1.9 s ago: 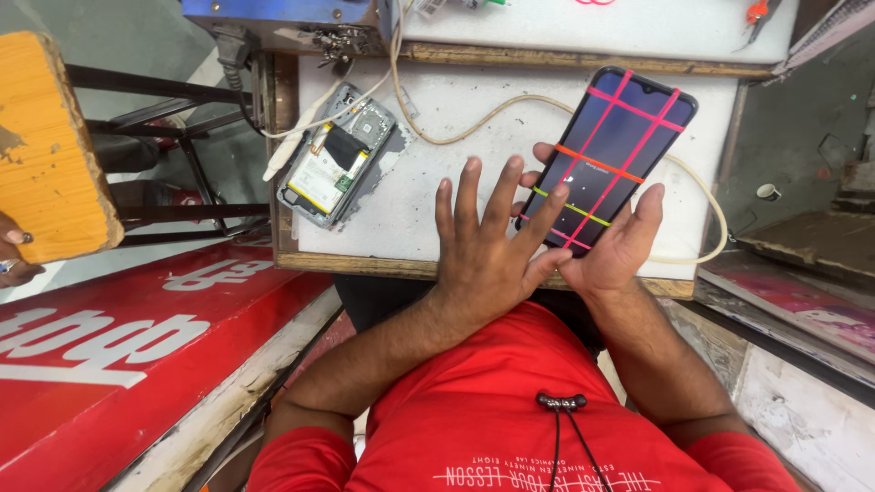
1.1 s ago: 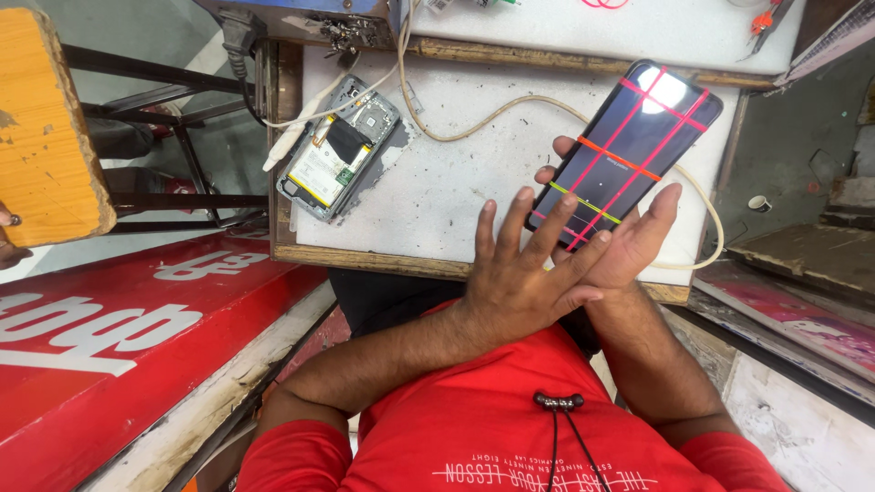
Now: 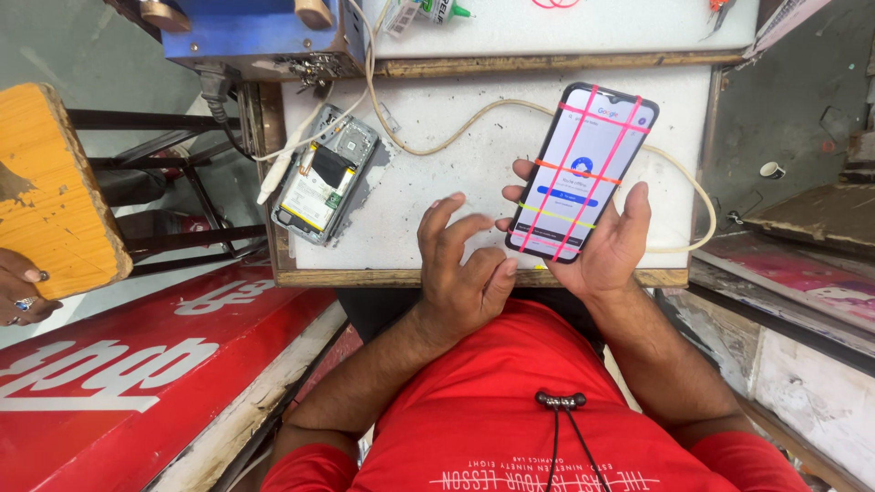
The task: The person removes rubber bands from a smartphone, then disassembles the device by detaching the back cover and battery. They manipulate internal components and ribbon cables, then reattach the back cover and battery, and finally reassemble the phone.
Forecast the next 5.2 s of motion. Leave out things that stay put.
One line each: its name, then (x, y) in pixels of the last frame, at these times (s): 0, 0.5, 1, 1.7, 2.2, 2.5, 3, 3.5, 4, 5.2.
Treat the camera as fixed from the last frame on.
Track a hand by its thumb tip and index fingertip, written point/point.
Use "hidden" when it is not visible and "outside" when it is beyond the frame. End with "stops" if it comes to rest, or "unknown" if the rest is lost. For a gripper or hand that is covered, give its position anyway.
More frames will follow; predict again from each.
smartphone wrapped in rubber bands: (581, 174) (586, 165) (590, 164) (592, 169) (586, 171) (575, 184) (558, 193) (544, 197) stops
left hand: (514, 262)/(499, 256) (537, 282)/(544, 255) (525, 279)/(525, 242) (565, 248)/(549, 188) (578, 262)/(567, 206) (555, 260)/(555, 213) (536, 244)/(488, 139) (520, 243)/(501, 168) (523, 240)/(508, 181) (502, 222)/(487, 167)
right hand: (649, 185)/(555, 149) (650, 179)/(556, 143) (654, 181)/(558, 142) (653, 185)/(557, 147) (644, 189)/(550, 154) (643, 192)/(558, 163) (625, 200)/(531, 182) (611, 199)/(525, 190) (610, 203)/(530, 187) (607, 206)/(537, 183)

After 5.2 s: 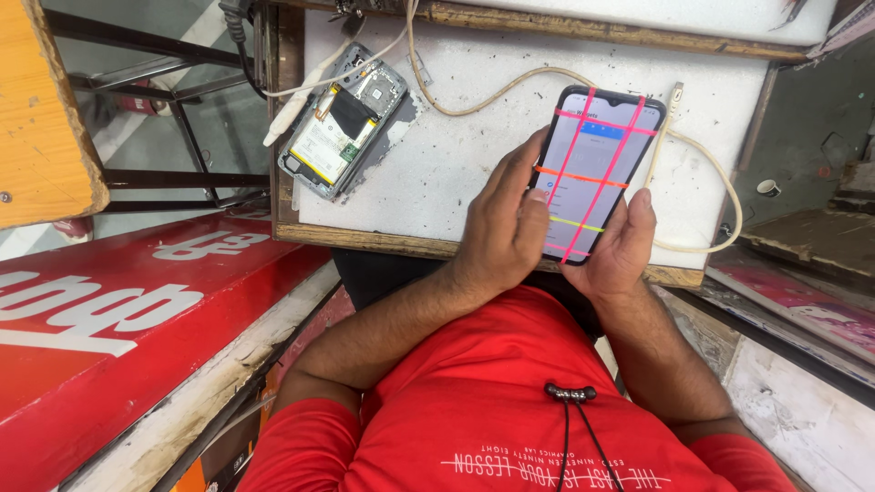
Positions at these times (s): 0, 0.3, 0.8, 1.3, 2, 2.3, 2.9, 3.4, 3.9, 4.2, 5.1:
smartphone wrapped in rubber bands: (592, 175) (588, 174) (623, 155) (635, 154) (648, 92) (636, 105) (627, 172) (623, 176) (623, 163) (619, 160) (616, 156)
left hand: (544, 193)/(539, 131) (564, 207)/(534, 135) (553, 264)/(570, 231) (560, 252)/(543, 190) (614, 189)/(627, 74) (609, 190)/(619, 96) (573, 202)/(589, 192) (573, 212)/(596, 196) (568, 198)/(602, 173) (564, 201)/(594, 161) (560, 199)/(594, 150)
right hand: (648, 192)/(574, 159) (644, 193)/(571, 160) (690, 175)/(592, 132) (685, 173)/(604, 126) (677, 132)/(622, 88) (651, 146)/(619, 101) (725, 203)/(673, 159) (703, 211)/(686, 168) (709, 183)/(667, 139) (707, 192)/(665, 145) (709, 183)/(668, 141)

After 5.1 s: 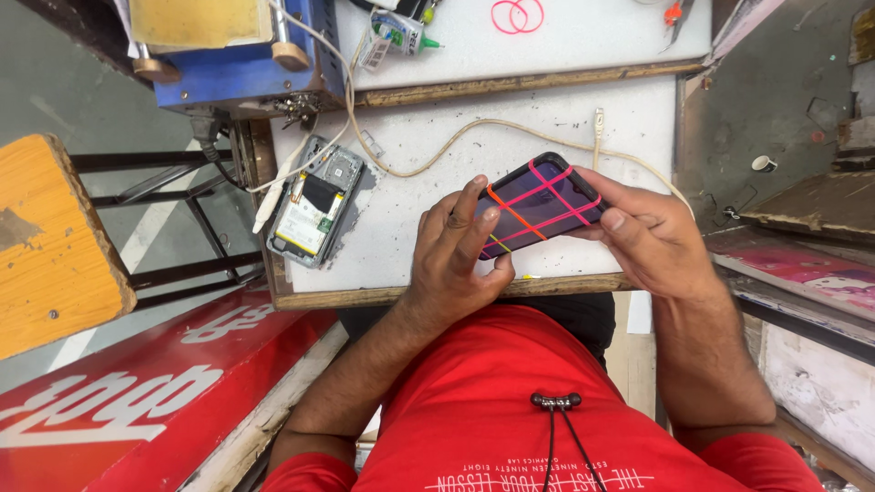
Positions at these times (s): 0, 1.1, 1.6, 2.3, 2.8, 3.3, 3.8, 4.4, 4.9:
smartphone wrapped in rubber bands: (526, 208) (523, 204) (525, 199) (521, 196) (449, 153) (476, 118) stops
left hand: (503, 247)/(494, 213) (501, 252)/(488, 211) (503, 253)/(477, 202) (508, 244)/(527, 214) (464, 203)/(422, 124) (481, 157)/(467, 111) (338, 245)/(277, 195) (338, 243)/(288, 182) (341, 255)/(291, 196)
right hand: (616, 214)/(580, 180) (606, 217)/(570, 178) (642, 176)/(590, 173) (618, 173)/(628, 184) (594, 209)/(586, 220) (542, 258)/(548, 249) (543, 264)/(539, 255) (560, 257)/(551, 254) (557, 250)/(550, 249)

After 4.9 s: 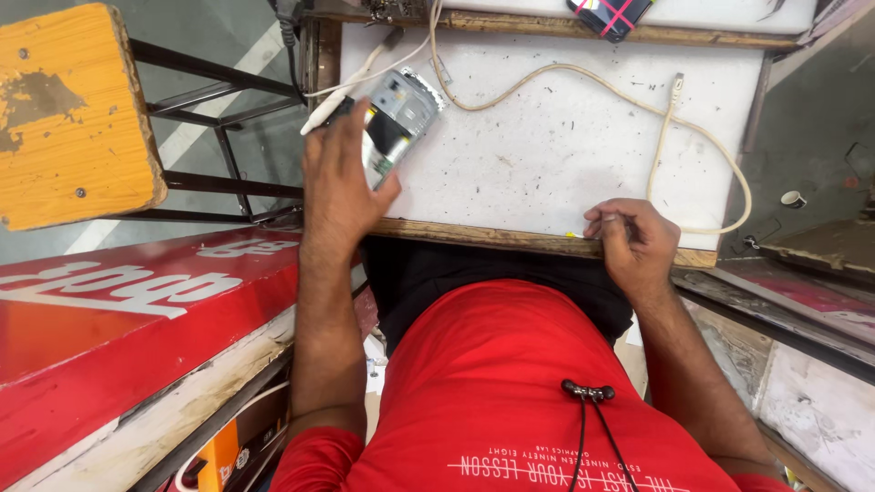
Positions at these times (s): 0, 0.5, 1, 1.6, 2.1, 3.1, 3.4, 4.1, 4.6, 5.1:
opened grey phone body with battery: (387, 130) (566, 161) (582, 155) (575, 154) (572, 157) (565, 156) (560, 158) (558, 158) (556, 163) (567, 165)
left hand: (392, 179)/(362, 100) (540, 213)/(576, 139) (547, 204)/(566, 167) (539, 204)/(554, 153) (541, 152)/(530, 126) (554, 208)/(565, 133) (553, 209)/(563, 133) (552, 209)/(561, 135) (551, 207)/(558, 134) (557, 214)/(573, 131)
right hand: (612, 209)/(604, 206) (650, 208)/(655, 173) (671, 192)/(650, 139) (599, 202)/(595, 153) (658, 142)/(638, 133) (606, 215)/(635, 144) (603, 217)/(632, 151) (599, 214)/(629, 149) (631, 150)/(637, 148) (658, 146)/(650, 147)

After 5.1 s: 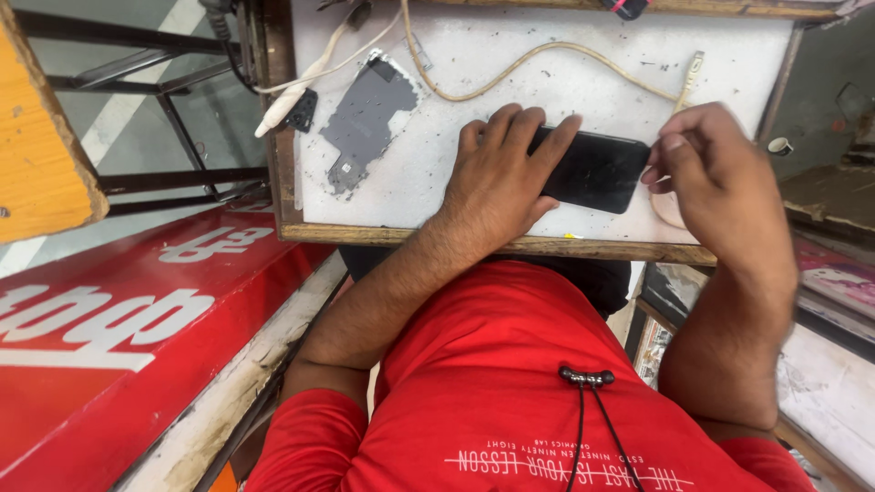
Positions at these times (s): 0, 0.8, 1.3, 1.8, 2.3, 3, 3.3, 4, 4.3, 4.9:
opened grey phone body with battery: (571, 168) (553, 149) stops
phone display panel with silver back: (574, 168) (502, 151) (518, 201) (560, 208) (469, 169) (456, 175) (433, 171) (435, 185) (430, 174) (465, 205)
black adhesive tape piece: hidden hidden hidden hidden (510, 146) (506, 147) (485, 154) (487, 162) (487, 158) (506, 161)
left hand: (555, 209)/(575, 121) (524, 207)/(519, 102) (521, 223)/(534, 131) (536, 228)/(601, 164) (493, 211)/(494, 122) (481, 216)/(484, 131) (452, 213)/(438, 132) (446, 220)/(448, 153) (442, 208)/(424, 143) (474, 217)/(487, 164)
right hand: (670, 139)/(660, 138) (645, 158)/(648, 123) (531, 189)/(537, 158) (508, 187)/(526, 171) (512, 179)/(514, 170) (508, 177)/(518, 174) (505, 176)/(515, 173) (497, 176)/(506, 175) (508, 170)/(510, 170) (522, 147)/(516, 145)

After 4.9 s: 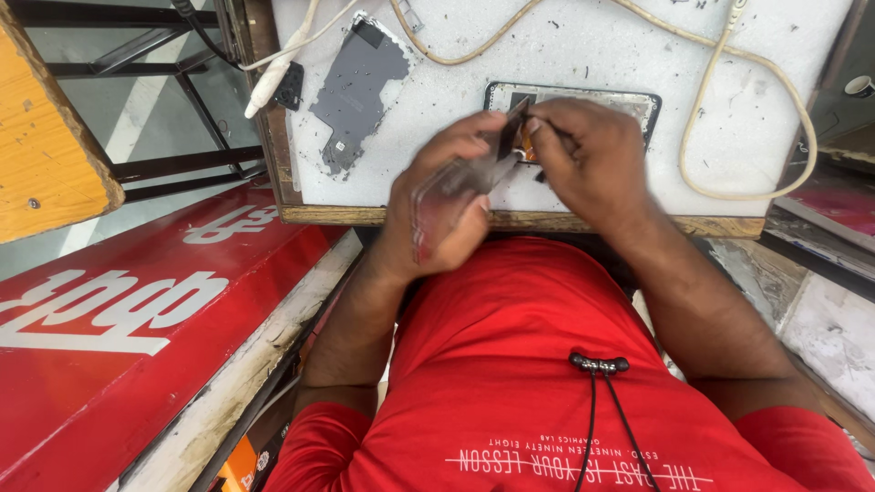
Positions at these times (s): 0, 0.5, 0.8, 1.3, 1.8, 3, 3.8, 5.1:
phone display panel with silver back: (465, 184) (410, 142) (411, 143) (413, 133) (425, 137) (430, 148) (420, 138) (396, 107)
black adhesive tape piece: (510, 134) (472, 125) (472, 122) (474, 119) (486, 122) (488, 122) (482, 114) hidden
left hand: (477, 197)/(486, 138) (423, 160)/(405, 95) (427, 161)/(406, 93) (426, 152)/(401, 83) (435, 157)/(418, 90) (446, 162)/(429, 97) (435, 155)/(416, 92) (363, 119)/(321, 76)
right hand: (534, 116)/(527, 114) (540, 101)/(534, 95) (491, 160)/(504, 123) (483, 165)/(492, 135) (524, 127)/(529, 132) (484, 187)/(498, 174) (534, 138)/(552, 140) outside

